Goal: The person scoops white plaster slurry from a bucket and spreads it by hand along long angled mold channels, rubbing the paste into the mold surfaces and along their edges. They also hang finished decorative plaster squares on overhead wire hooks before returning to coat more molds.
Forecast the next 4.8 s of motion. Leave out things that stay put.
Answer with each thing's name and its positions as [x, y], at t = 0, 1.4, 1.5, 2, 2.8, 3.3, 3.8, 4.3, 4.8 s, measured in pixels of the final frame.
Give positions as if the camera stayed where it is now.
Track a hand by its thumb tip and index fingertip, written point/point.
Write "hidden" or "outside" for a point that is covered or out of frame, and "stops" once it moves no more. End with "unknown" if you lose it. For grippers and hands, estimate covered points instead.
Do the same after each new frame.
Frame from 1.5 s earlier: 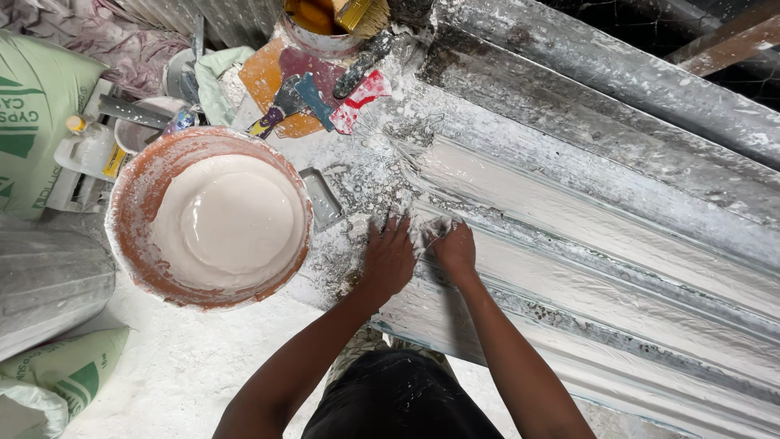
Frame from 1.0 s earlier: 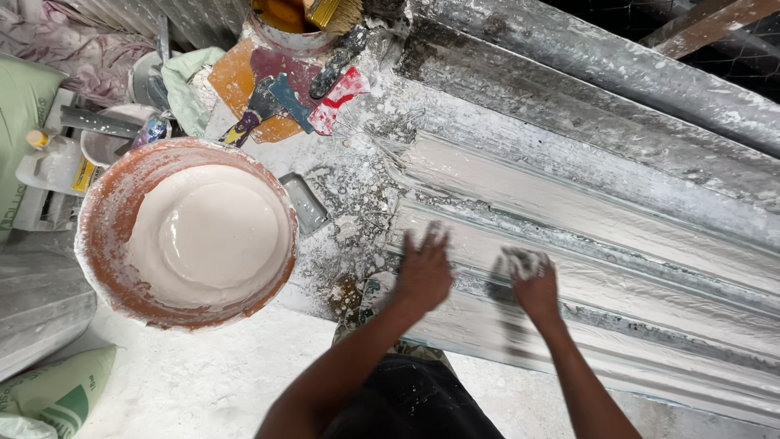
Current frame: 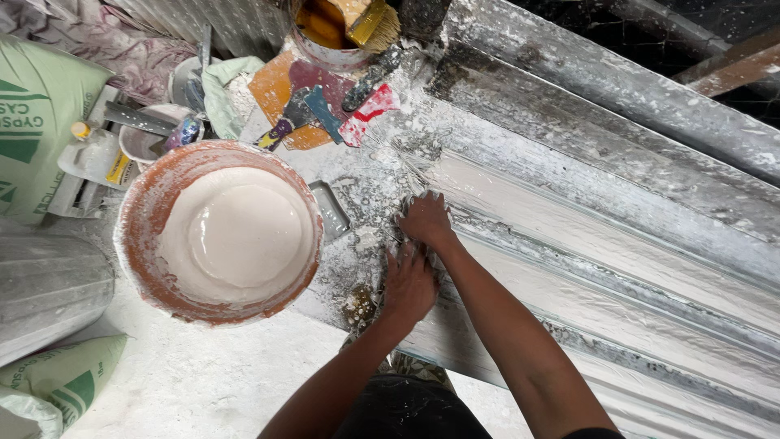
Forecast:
left hand: [435, 279]/[423, 252] [400, 200]/[390, 193] [395, 194]/[391, 186] [373, 137]/[338, 117] [423, 151]/[424, 135] [412, 172]/[412, 159] [403, 154]/[390, 139] [417, 173]/[408, 164] [399, 172]/[391, 160]
right hand: [394, 216]/[413, 202] [402, 161]/[401, 157] [406, 154]/[400, 152] [469, 136]/[487, 144] [439, 164]/[434, 152] [420, 193]/[426, 175] [430, 167]/[428, 154] [475, 160]/[476, 149] [447, 179]/[465, 171]

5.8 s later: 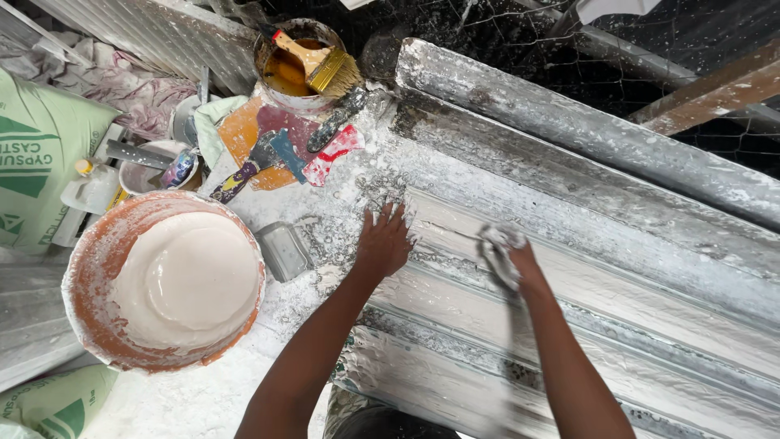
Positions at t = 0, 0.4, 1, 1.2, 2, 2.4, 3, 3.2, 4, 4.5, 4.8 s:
left hand: [412, 245]/[404, 220] [484, 271]/[469, 254] [413, 241]/[408, 224] [417, 241]/[408, 225] [460, 249]/[456, 238] [417, 238]/[411, 227] [387, 256]/[377, 241] [389, 276]/[381, 264] [393, 371]/[383, 362] [367, 372]/[353, 355] [368, 314]/[359, 305]
right hand: [491, 234]/[486, 225] [591, 269]/[609, 270] [432, 234]/[441, 222] [436, 218]/[445, 211] [456, 190]/[468, 177] [464, 247]/[474, 214] [402, 226]/[419, 213] [409, 231]/[425, 214] [474, 254]/[474, 231] [394, 195]/[389, 183] [417, 199]/[401, 206]

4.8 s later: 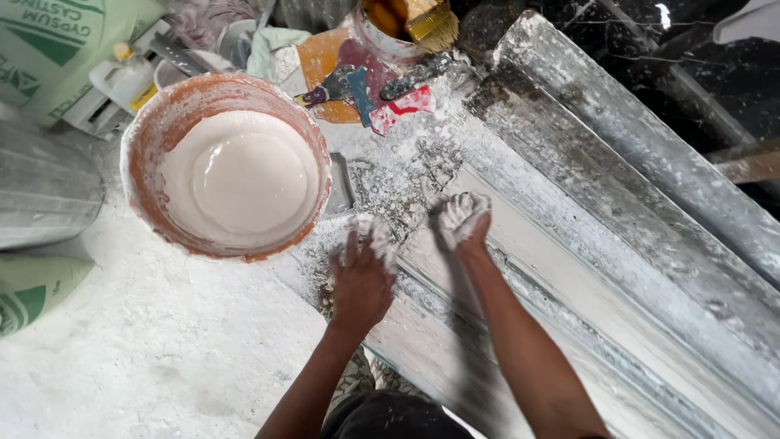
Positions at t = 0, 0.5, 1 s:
left hand: [390, 274]/[381, 264] [414, 262]/[417, 246] [458, 303]/[452, 282]
right hand: [464, 181]/[447, 183] [417, 259]/[429, 236] [514, 335]/[530, 311]

